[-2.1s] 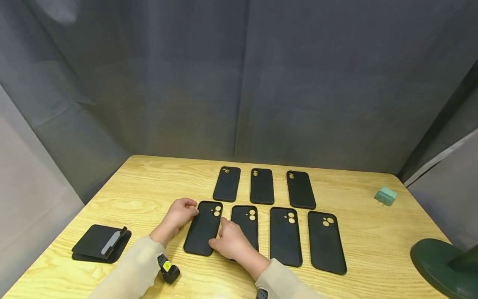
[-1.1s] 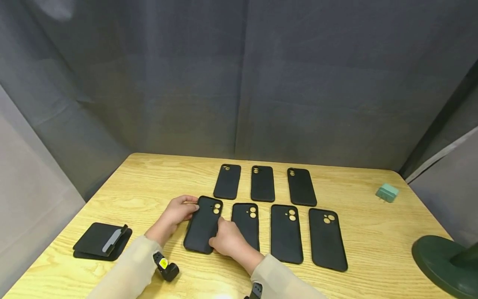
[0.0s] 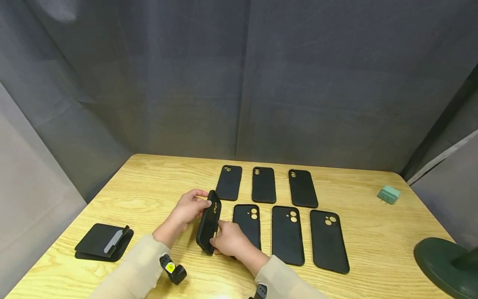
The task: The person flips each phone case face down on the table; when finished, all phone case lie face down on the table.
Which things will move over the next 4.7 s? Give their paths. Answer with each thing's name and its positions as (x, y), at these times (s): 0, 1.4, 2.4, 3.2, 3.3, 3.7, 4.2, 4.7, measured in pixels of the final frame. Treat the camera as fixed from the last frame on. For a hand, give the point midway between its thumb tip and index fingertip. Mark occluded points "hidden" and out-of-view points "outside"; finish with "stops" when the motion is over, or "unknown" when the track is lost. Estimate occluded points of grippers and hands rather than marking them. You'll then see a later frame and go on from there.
black phone case: (209, 222) (216, 222) (206, 218) (200, 230) stops
left hand: (218, 198) (225, 198) (207, 205) (203, 214) (203, 216) (203, 217) (203, 216) (208, 206)
right hand: (220, 230) (222, 217) (220, 219) (222, 230) (222, 230) (222, 230) (222, 228) (230, 219)

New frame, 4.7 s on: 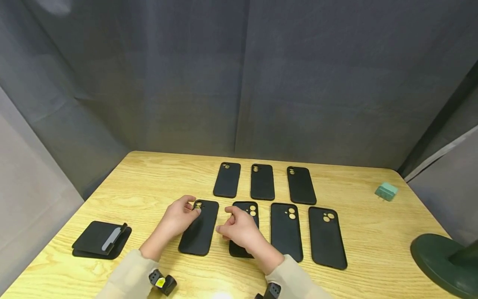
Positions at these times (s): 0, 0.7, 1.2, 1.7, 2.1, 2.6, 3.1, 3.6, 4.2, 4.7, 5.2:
left hand: (207, 203) (234, 209) (240, 214) (240, 215) (240, 218) (238, 209) (242, 204) (251, 204) (256, 206) (256, 206) (246, 207)
right hand: (228, 216) (255, 222) (258, 226) (263, 227) (264, 228) (259, 228) (252, 229) (253, 231) (255, 218) (250, 227) (253, 227)

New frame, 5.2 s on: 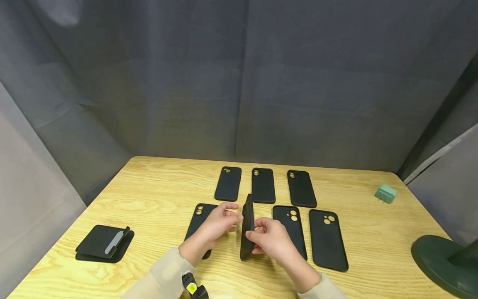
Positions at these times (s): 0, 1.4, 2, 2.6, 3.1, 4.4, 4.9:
black phone case: (247, 227) (239, 226) (239, 230) stops
left hand: (247, 210) (237, 219) (239, 223) (240, 223) (240, 226) (273, 218) (276, 218)
right hand: (254, 229) (256, 230) (256, 234) (256, 233) (257, 232) (302, 229) (306, 235)

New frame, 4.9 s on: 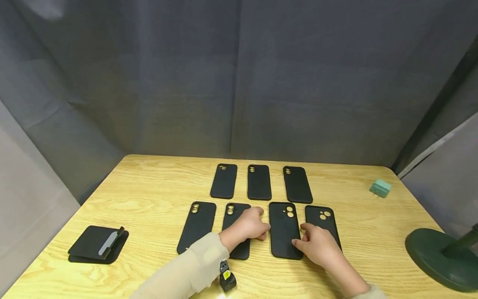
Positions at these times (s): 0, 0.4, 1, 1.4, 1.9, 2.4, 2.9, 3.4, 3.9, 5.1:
black phone case: (285, 230) (285, 230) (283, 229) (282, 227) (282, 226) (287, 227) (288, 228) (288, 226) (284, 218) (284, 229)
left hand: (272, 215) (274, 215) (278, 214) (281, 209) (287, 207) (293, 207) (296, 207) (288, 212) (283, 217) (280, 229)
right hand: (303, 231) (303, 232) (302, 233) (298, 234) (291, 234) (297, 224) (292, 230) (297, 233) (298, 227) (300, 238)

